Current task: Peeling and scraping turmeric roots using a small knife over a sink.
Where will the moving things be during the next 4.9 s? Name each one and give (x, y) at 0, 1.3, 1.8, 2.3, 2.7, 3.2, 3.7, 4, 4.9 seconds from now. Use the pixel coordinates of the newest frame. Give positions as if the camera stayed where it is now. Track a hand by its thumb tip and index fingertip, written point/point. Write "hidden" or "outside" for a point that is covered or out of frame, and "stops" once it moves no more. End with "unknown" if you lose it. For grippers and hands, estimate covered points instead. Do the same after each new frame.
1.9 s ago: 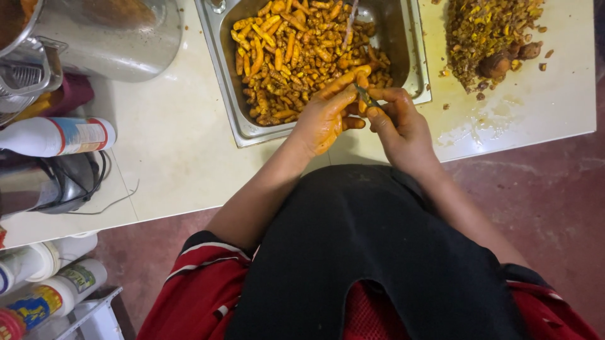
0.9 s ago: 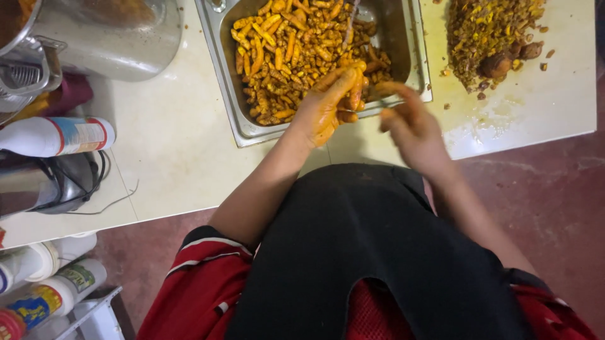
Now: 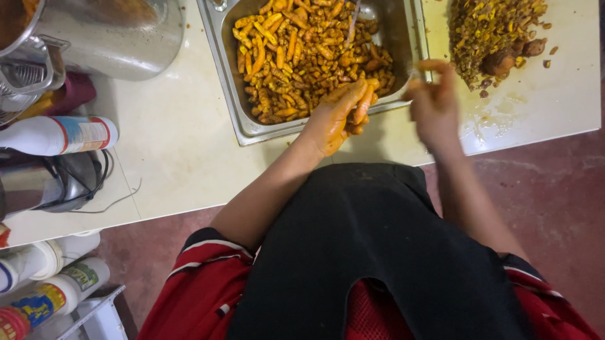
small black-handled knife: (421, 87) (432, 114) (458, 109) (466, 92) (463, 88) (460, 98) (459, 104) (427, 88) (399, 68)
finger-shaped turmeric root: (363, 102) (365, 51) hidden hidden hidden hidden hidden hidden hidden
handful of knobby turmeric roots: hidden hidden hidden hidden hidden hidden (341, 48) (369, 25) (365, 26)
left hand: (362, 83)/(371, 91) (375, 42)/(382, 47) unknown
right hand: (416, 89)/(422, 71) (430, 89)/(444, 57) (467, 83)/(463, 71) (476, 75)/(458, 71) (475, 71)/(454, 70) (474, 79)/(456, 76) (473, 83)/(466, 76) (426, 92)/(430, 69) (397, 62)/(397, 34)

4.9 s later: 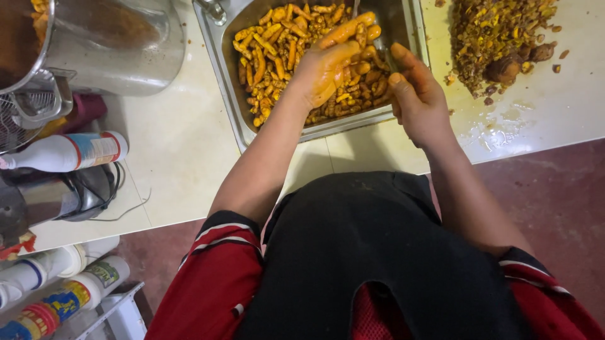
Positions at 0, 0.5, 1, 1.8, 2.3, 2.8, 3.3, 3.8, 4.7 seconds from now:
small black-handled knife: (397, 83) (396, 90) (405, 108) (405, 116) (423, 119) (421, 54) (458, 81) (400, 64) (388, 30)
handful of knobby turmeric roots: (363, 40) (365, 18) (363, 12) (367, 18) (370, 16) (390, 46) (375, 16) (378, 22) (365, 22)
brown turmeric piece: hidden hidden hidden hidden hidden (407, 36) outside stops
left hand: (361, 47)/(370, 20) outside/(365, 18) (366, 5)/(368, 14) (369, 18)/(378, 10) (369, 5)/(375, 24) (393, 34)/(391, 47) (370, 10)/(386, 11) outside/(373, 32) (360, 11)/(361, 19)
right hand: (395, 77)/(395, 49) (396, 91)/(390, 73) (403, 98)/(397, 85) (403, 104)/(397, 94) (423, 94)/(414, 82) (406, 34)/(407, 34) (463, 37)/(460, 32) (383, 20)/(378, 13) (374, 12)/(371, 24)

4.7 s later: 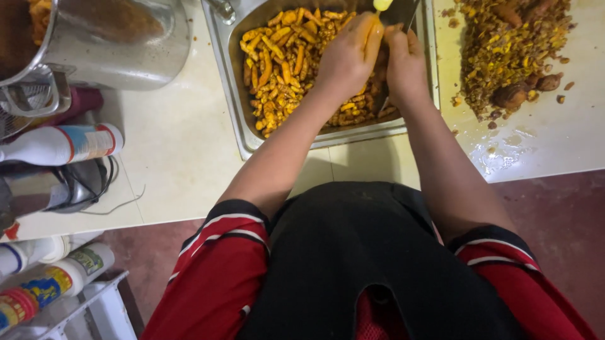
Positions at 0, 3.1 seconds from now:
left hand: (377, 29)/(376, 36) (235, 53)/(221, 32)

